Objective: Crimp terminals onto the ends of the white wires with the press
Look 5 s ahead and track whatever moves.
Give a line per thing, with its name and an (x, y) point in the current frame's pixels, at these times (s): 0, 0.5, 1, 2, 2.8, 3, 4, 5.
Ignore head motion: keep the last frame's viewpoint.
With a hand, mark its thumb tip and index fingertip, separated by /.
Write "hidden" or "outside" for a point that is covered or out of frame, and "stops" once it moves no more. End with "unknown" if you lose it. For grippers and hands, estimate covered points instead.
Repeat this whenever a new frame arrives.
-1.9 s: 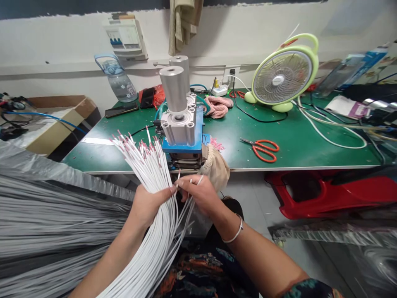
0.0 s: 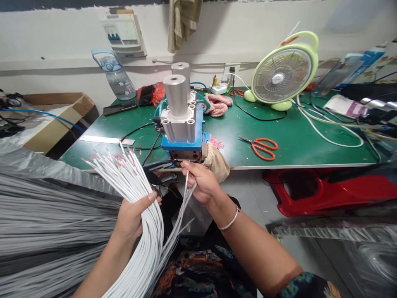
large bundle of white wires with red tips: (151, 219) (163, 230) (151, 220) (148, 221) (151, 222) (150, 221) (155, 226) (149, 215)
left hand: (156, 194)/(151, 189) (177, 215)/(173, 196) (159, 197)/(153, 192) (155, 198)/(150, 191) (160, 197)/(155, 195) (157, 196)/(153, 194) (167, 205)/(162, 194) (157, 187)/(152, 184)
right hand: (184, 161)/(183, 169) (180, 181)/(177, 188) unknown

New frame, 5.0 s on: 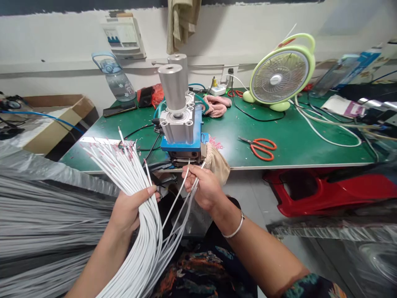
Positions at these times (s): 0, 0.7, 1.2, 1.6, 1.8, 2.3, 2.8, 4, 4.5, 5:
large bundle of white wires with red tips: (149, 215) (160, 216) (151, 206) (162, 220) (159, 222) (148, 216) (153, 219) (155, 221) (155, 219) (152, 218)
left hand: (157, 188)/(151, 185) (172, 194)/(166, 189) (157, 175)/(153, 174) (175, 199)/(172, 190) (170, 200)/(167, 192) (153, 190)/(149, 184) (161, 197)/(157, 194) (166, 199)/(160, 194) (165, 196)/(160, 190) (161, 194)/(156, 189)
right hand: (189, 165)/(184, 169) (180, 178)/(179, 185) (189, 166)/(186, 172) (184, 183)/(179, 184) (184, 174)/(180, 181) (186, 165)/(182, 169) (188, 178)/(184, 188) (191, 178)/(187, 188) (185, 171)/(183, 177) (187, 173)/(186, 183)

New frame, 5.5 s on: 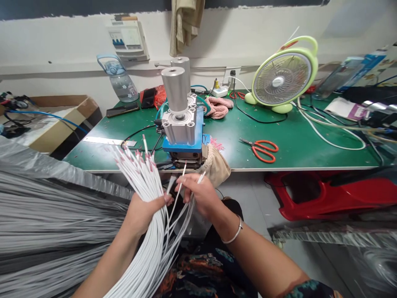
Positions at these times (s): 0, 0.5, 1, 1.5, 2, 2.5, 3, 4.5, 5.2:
large bundle of white wires with red tips: (158, 220) (148, 210) (150, 208) (148, 207) (159, 217) (146, 206) (164, 224) (147, 210) (160, 221)
small bunch of white wires: (184, 223) (182, 216) (184, 215) (183, 212) (184, 219) (183, 214) (184, 224) (184, 217) (185, 221)
left hand: (169, 196)/(163, 192) (154, 184)/(150, 181) (159, 183)/(155, 182) (154, 182)/(150, 179) (172, 194)/(167, 190) (148, 180)/(147, 176) (177, 203)/(172, 194) (151, 182)/(149, 181) (173, 199)/(166, 195)
right hand: (180, 178)/(177, 184) (189, 167)/(188, 176) (187, 169)/(183, 174) (190, 168)/(187, 176) (181, 178)/(178, 184) (190, 166)/(188, 175) (177, 186)/(173, 190) (189, 163)/(186, 170) (180, 178)/(178, 184)

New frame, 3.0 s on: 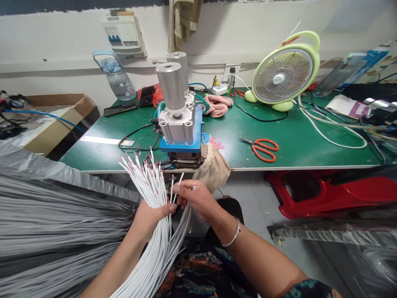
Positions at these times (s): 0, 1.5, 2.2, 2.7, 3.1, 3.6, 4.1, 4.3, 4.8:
large bundle of white wires with red tips: (162, 225) (145, 211) (158, 222) (144, 211) (160, 222) (152, 217) (139, 211) (132, 208) (148, 213)
small bunch of white wires: (183, 225) (183, 218) (184, 223) (184, 215) (183, 227) (181, 240) (182, 218) (182, 216) (181, 223)
left hand: (175, 204)/(171, 194) (149, 183)/(147, 181) (171, 200)/(165, 196) (149, 185)/(146, 181) (175, 200)/(170, 197) (164, 192)/(155, 192) (143, 178)/(139, 181) (130, 172)/(126, 177) (156, 188)/(151, 185)
right hand: (175, 186)/(172, 191) (188, 163)/(184, 170) (179, 179)/(176, 184) (189, 166)/(187, 174) (175, 185)/(172, 191) (164, 206)/(166, 216) (179, 175)/(176, 183) (185, 165)/(181, 170) (183, 175)/(180, 182)

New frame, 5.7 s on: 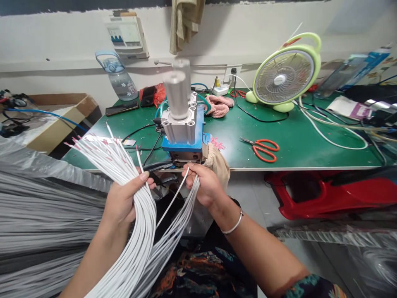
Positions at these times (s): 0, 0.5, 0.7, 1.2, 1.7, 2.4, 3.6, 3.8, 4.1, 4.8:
large bundle of white wires with red tips: (144, 205) (161, 216) (154, 211) (148, 204) (159, 215) (144, 217) (165, 225) (155, 214) (152, 210) (158, 222)
small bunch of white wires: (183, 215) (184, 224) (184, 219) (184, 216) (187, 225) (183, 220) (186, 222) (186, 214) (187, 212) (186, 221)
left hand: (149, 175)/(142, 171) (174, 193)/(169, 191) (164, 185)/(158, 181) (153, 175)/(147, 171) (170, 191)/(164, 186) (144, 183)/(135, 182) (177, 202)/(169, 197) (163, 188)/(155, 186) (158, 183)/(149, 180) (171, 202)/(166, 201)
right hand: (189, 162)/(184, 167) (178, 184)/(173, 188) (182, 172)/(179, 181) (189, 168)/(187, 178) (187, 185)/(184, 193) (185, 172)/(180, 179) (181, 181)/(177, 187) (186, 168)/(183, 173) (189, 164)/(186, 168) (186, 183)/(182, 186)

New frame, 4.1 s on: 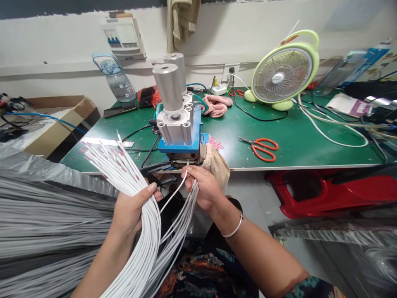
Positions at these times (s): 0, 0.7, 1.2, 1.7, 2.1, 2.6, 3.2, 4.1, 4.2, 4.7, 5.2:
large bundle of white wires with red tips: (150, 212) (156, 224) (152, 224) (151, 225) (153, 227) (148, 217) (153, 219) (134, 209) (134, 207) (148, 210) (156, 218)
small bunch of white wires: (185, 214) (184, 223) (184, 220) (183, 219) (184, 225) (183, 219) (182, 227) (180, 219) (180, 217) (183, 223) (180, 229)
left hand: (155, 185)/(147, 182) (169, 203)/(164, 202) (165, 201)/(161, 198) (159, 198)/(149, 197) (165, 201)/(156, 200) (157, 191)/(149, 189) (164, 194)/(158, 190) (129, 170)/(119, 169) (128, 168)/(118, 168) (156, 184)/(149, 181) (169, 191)/(162, 190)
right hand: (187, 165)/(183, 169) (184, 184)/(179, 188) (182, 170)/(180, 180) (186, 164)/(184, 174) (186, 177)/(183, 183) (185, 168)/(180, 176) (179, 188)/(178, 196) (186, 165)/(185, 174) (186, 164)/(185, 172) (188, 178)/(184, 187) (176, 183)/(171, 191)

